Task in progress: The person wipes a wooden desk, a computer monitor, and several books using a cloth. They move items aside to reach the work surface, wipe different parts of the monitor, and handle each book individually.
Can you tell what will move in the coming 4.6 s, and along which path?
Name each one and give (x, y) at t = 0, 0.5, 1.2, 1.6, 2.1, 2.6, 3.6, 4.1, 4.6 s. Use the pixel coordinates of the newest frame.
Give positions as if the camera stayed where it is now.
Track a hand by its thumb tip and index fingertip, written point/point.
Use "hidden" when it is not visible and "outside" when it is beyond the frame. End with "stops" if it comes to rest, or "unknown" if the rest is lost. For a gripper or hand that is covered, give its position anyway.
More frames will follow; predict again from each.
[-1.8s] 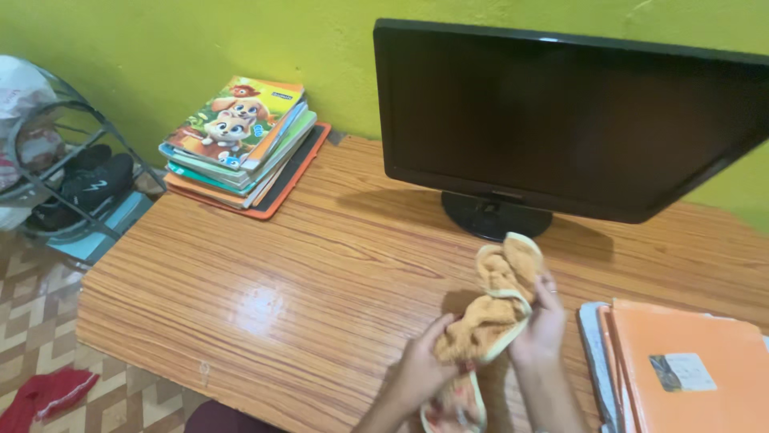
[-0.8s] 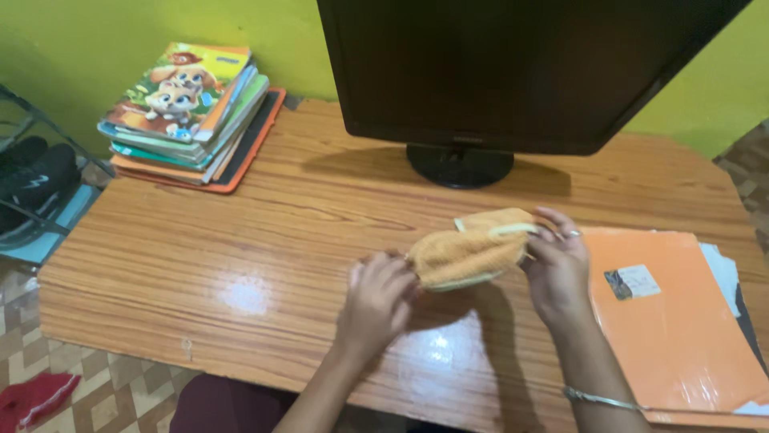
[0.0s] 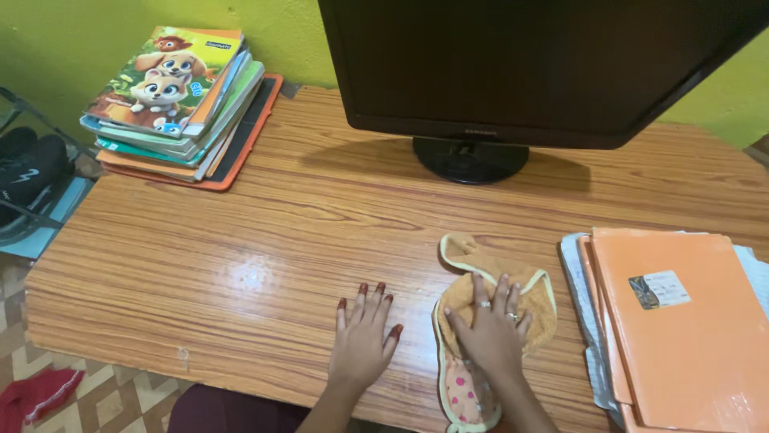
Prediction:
orange cloth with cream trim: (493, 313) (509, 259) (446, 271) (463, 223) (344, 338) (484, 294) (511, 343) (513, 329) (513, 329)
stack of orange notebooks and papers: (679, 334) (679, 334) (679, 334) (679, 334) (679, 334) (679, 334) (679, 334) (650, 313) (640, 330)
left hand: (399, 326)/(387, 294) (401, 331)/(389, 297) (403, 319)/(391, 287) (404, 321)/(389, 288) (332, 303)/(322, 290) (384, 306)/(376, 285) (516, 395)/(512, 335) (620, 345)/(585, 303) (631, 343)/(590, 314)
right hand: (449, 310)/(477, 272) (486, 243)/(505, 221) (432, 286)/(419, 261) (435, 221)/(444, 193) (323, 368)/(316, 330) (448, 282)/(468, 258) (538, 334)/(530, 306) (724, 305)/(746, 289) (751, 312)/(737, 342)

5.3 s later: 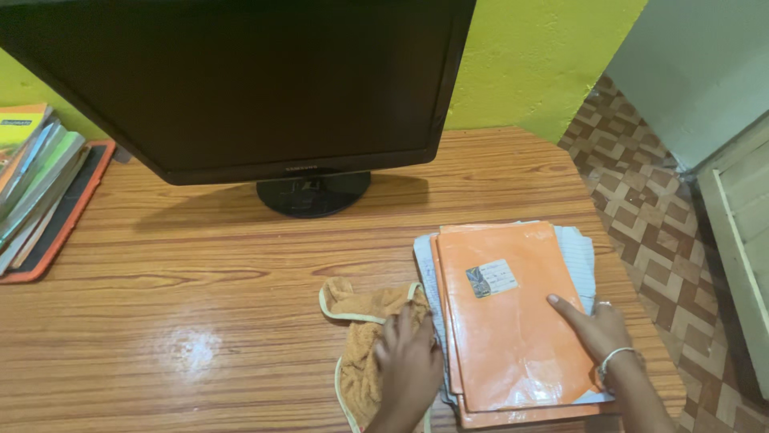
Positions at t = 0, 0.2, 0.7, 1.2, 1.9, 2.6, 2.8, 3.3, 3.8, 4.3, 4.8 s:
orange cloth with cream trim: (379, 343) (358, 352) (416, 278) (472, 355) (442, 204) (510, 149) (575, 165) (456, 236) (584, 250) (518, 315) (565, 370)
stack of orange notebooks and papers: (511, 319) (480, 315) (330, 310) stops
left hand: (437, 348)/(427, 319) (373, 349)/(375, 335) (423, 267)/(430, 248) (412, 323)/(414, 296) (414, 270)/(405, 242) (402, 291)/(404, 256) (407, 281)/(406, 245) (418, 259)/(409, 233) (423, 251)/(408, 225) (471, 310)/(453, 279) (510, 356)/(491, 312)
right hand: (550, 299)/(578, 318) (514, 296)/(550, 313) (438, 278)/(458, 244) (427, 409)/(430, 362) (416, 222)/(413, 201) (488, 149)/(493, 146) (545, 150)/(561, 133) (444, 268)/(429, 240) (546, 234)/(572, 224) (490, 348)/(490, 309) (504, 364)/(519, 346)

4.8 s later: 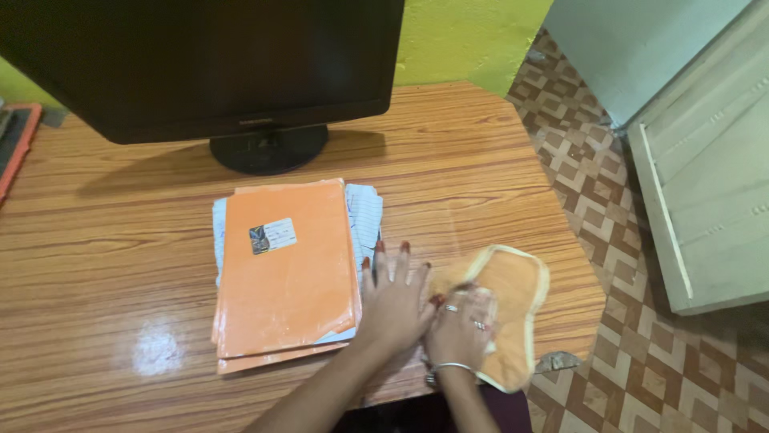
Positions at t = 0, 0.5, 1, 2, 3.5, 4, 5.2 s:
orange cloth with cream trim: (493, 310) (409, 272) (520, 252) (367, 327) (568, 310) (369, 345) (308, 237)
stack of orange notebooks and papers: (291, 271) (294, 271) (428, 246) (460, 214) stops
left hand: (437, 296)/(422, 260) (250, 259)/(240, 260) (401, 245)/(357, 239) (314, 271)/(306, 255) (380, 373)/(366, 311) (340, 339)/(323, 294) (259, 356)/(262, 336)
right hand: (439, 310)/(454, 293) (376, 281)/(383, 262) (489, 248)/(501, 233) (345, 365)/(342, 327) (532, 289)/(566, 278) (312, 357)/(345, 322) (289, 261)/(295, 231)

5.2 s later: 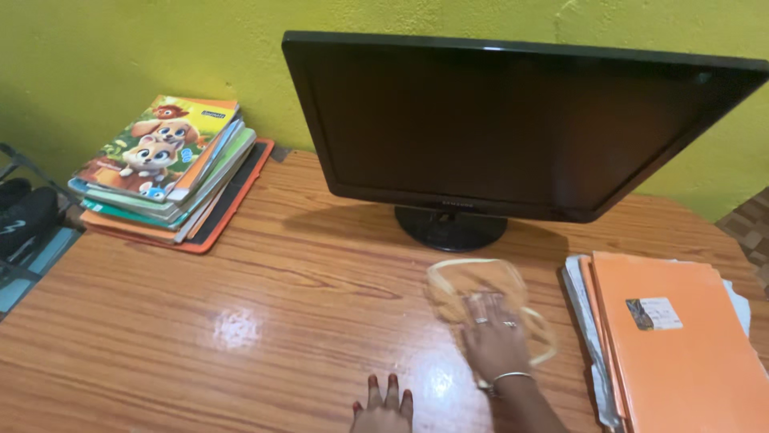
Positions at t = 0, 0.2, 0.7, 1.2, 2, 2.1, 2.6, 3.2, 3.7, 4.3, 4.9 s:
orange cloth with cream trim: (487, 307) (532, 303) (417, 270) (382, 223) (288, 201) (322, 187) (315, 219) (355, 310) (294, 377) (566, 408) (484, 368)
left hand: (405, 414)/(406, 391) (407, 411)/(410, 389) (367, 299)/(330, 267) (365, 295)/(327, 255) (368, 313)/(336, 263) (370, 308)/(336, 261) (296, 302)/(281, 286) (264, 311)/(252, 294) (317, 327)/(307, 304) (459, 391)/(440, 350) (474, 402)/(457, 358)
right hand: (464, 326)/(471, 296) (496, 302)/(519, 280) (379, 274)/(396, 246) (343, 186)/(359, 192) (281, 221)/(276, 202) (312, 202)/(317, 184) (286, 246)/(296, 219) (334, 346)/(336, 310) (255, 431)/(261, 387) (514, 422)/(533, 382) (447, 403)/(449, 363)

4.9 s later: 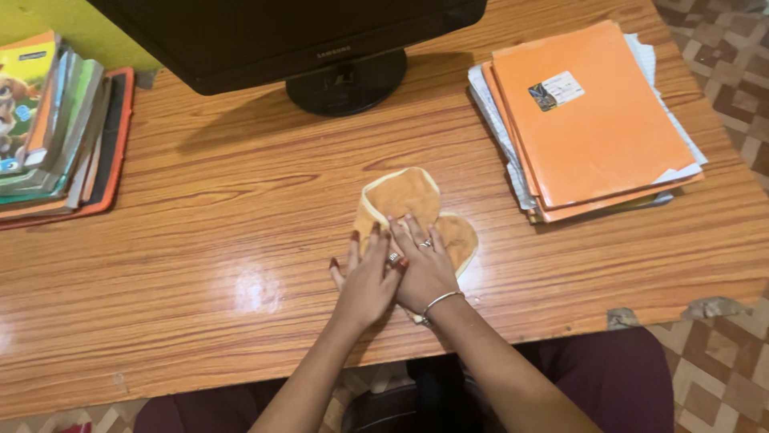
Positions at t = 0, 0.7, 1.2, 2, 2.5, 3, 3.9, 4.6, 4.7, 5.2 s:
orange cloth with cream trim: (412, 231) (475, 217) (416, 234) (442, 253) (358, 266) (240, 253) (252, 244) (441, 253) (466, 242) (413, 269)
blue pen: hidden hidden hidden hidden outside outside (68, 272) (355, 290) (371, 292) (383, 311)
left hand: (407, 263)/(387, 232) (393, 274)/(377, 234) (372, 269)/(364, 226) (375, 266)/(374, 221) (300, 273)/(295, 248) (124, 275)/(79, 267) (78, 286)/(79, 275) (352, 298)/(363, 274) (366, 303)/(378, 281) (378, 331)/(398, 302)
right hand: (384, 274)/(380, 239) (430, 242)/(445, 206) (381, 277)/(380, 242) (390, 278)/(410, 237) (307, 315)/(324, 265) (198, 315)/(205, 252) (222, 293)/(223, 246) (440, 261)/(449, 235) (457, 251)/(467, 230) (407, 253)/(409, 247)

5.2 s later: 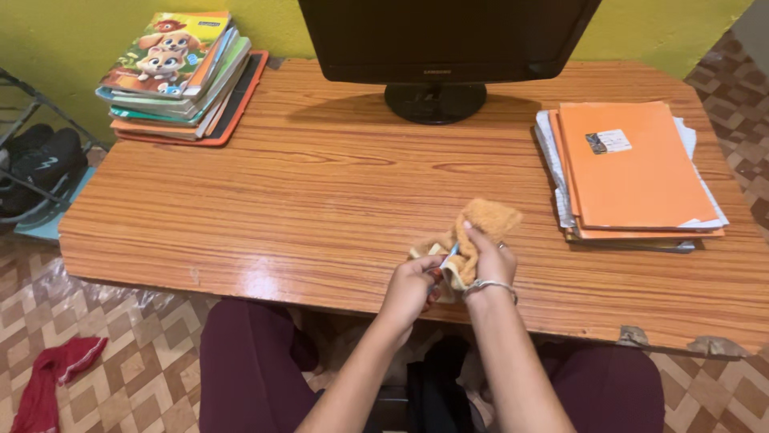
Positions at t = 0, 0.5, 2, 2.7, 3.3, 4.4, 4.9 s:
orange cloth with cream trim: (471, 238) (469, 237) (425, 296) (421, 269) (427, 282) (423, 262) (425, 278)
blue pen: (447, 257) (442, 228) (406, 252) (397, 277) (396, 242) (399, 226) (383, 217)
left hand: (433, 279)/(452, 262) (410, 246)/(426, 246) (386, 205)/(393, 196) (391, 207)/(401, 200) (377, 197)/(384, 195) (389, 224)/(402, 209) (380, 214)/(388, 211)
right hand: (471, 222)/(471, 221) (446, 241)/(454, 231) (413, 292)/(416, 280) (403, 264)/(405, 256) (413, 288)/(415, 271) (414, 254)/(413, 245) (415, 279)/(417, 265)

